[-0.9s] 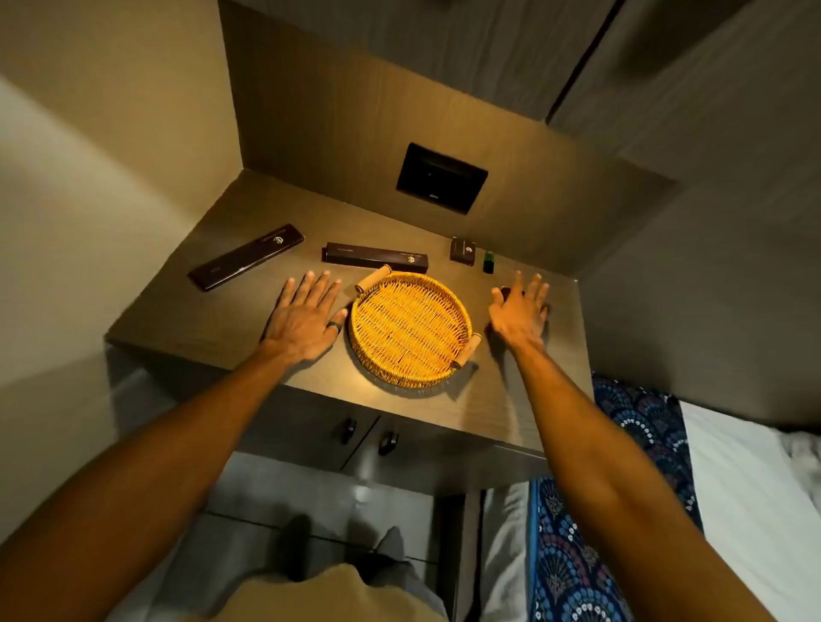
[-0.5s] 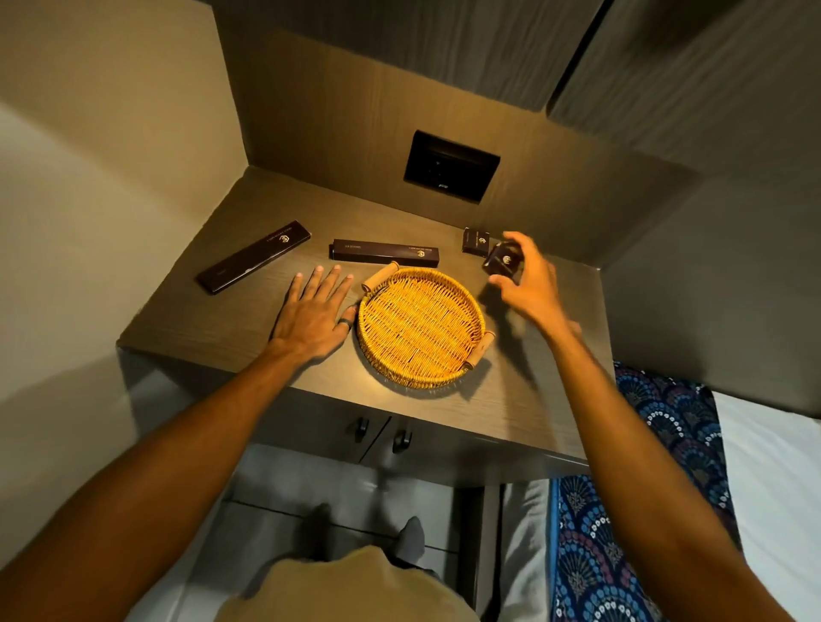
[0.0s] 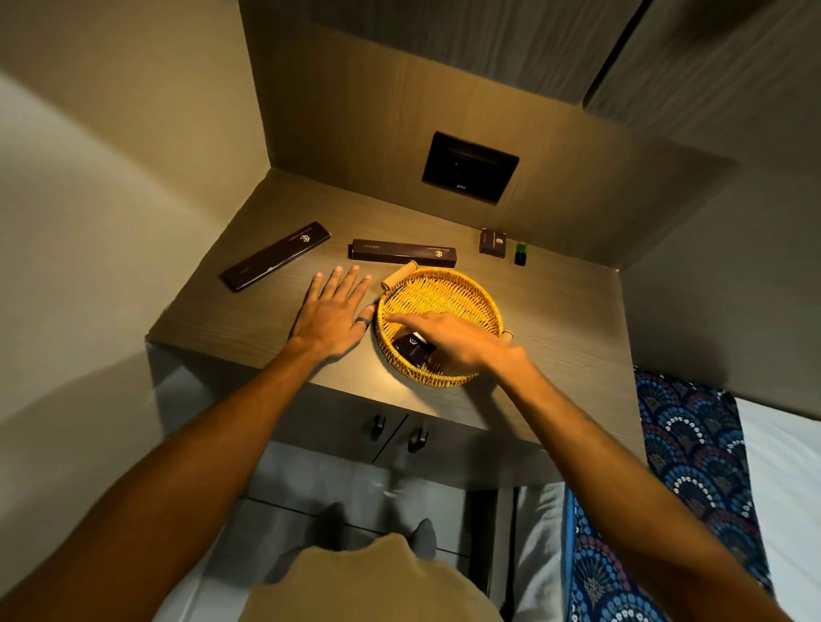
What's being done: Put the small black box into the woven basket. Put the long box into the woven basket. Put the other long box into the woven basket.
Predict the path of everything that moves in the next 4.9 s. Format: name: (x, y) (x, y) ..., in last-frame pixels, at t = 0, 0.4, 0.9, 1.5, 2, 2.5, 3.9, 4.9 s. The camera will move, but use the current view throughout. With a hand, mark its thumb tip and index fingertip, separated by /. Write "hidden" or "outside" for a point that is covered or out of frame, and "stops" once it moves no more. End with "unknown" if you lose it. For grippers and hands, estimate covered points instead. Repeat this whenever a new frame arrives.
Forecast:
small black box: (493, 242) (477, 252) (461, 261) (448, 270) (434, 325) stops
long dark brown box: (403, 253) (403, 253) (403, 253) (403, 253) (403, 253) (403, 253) (470, 339) (466, 331)
long dark brown box: (275, 255) (275, 255) (275, 255) (275, 255) (275, 255) (275, 255) (275, 255) (385, 227)
left hand: (370, 307)/(365, 273) (363, 311)/(362, 277) (365, 307)/(364, 274) (365, 308)/(364, 275) (364, 308)/(364, 275) (364, 309)/(364, 275) (363, 309)/(362, 278) (355, 314)/(358, 278)
right hand: (430, 368)/(390, 313) (460, 272)/(474, 231) (472, 255)/(477, 249) (458, 295)/(431, 244) (450, 347)/(410, 295) (413, 260)/(424, 214) (483, 328)/(461, 293) (410, 232)/(395, 199)

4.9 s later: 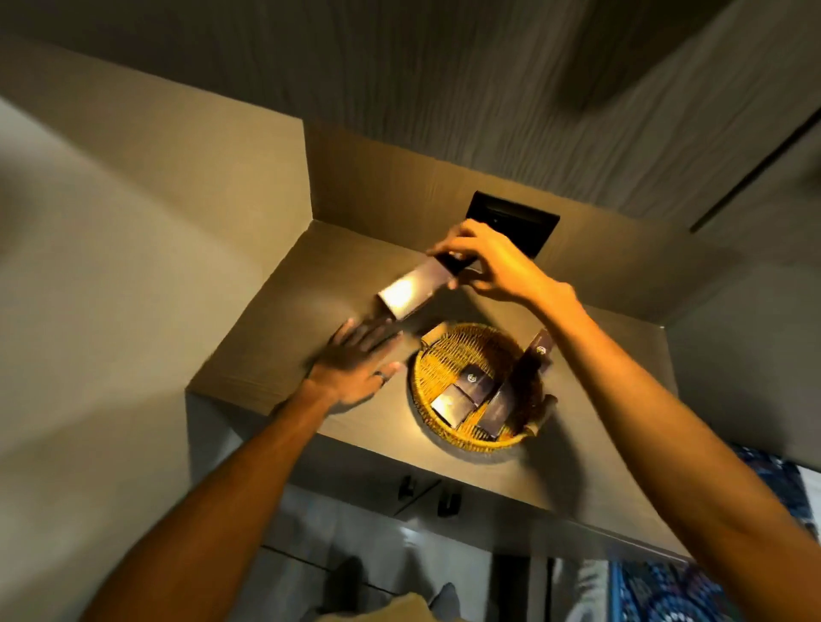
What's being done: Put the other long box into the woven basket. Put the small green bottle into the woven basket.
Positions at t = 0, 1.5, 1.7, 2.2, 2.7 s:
long dark brown box: (427, 281) (460, 344) stops
small green bottle: hidden hidden (557, 289) (494, 337) (492, 355)
left hand: (394, 362)/(396, 325) (394, 360)/(397, 327) (394, 360)/(397, 327) (395, 361)/(398, 327) (391, 343)/(397, 318)
right hand: (450, 283)/(435, 252) (558, 312)/(556, 313) (553, 298)/(547, 287) (507, 356)/(499, 332) (517, 347)/(537, 307)

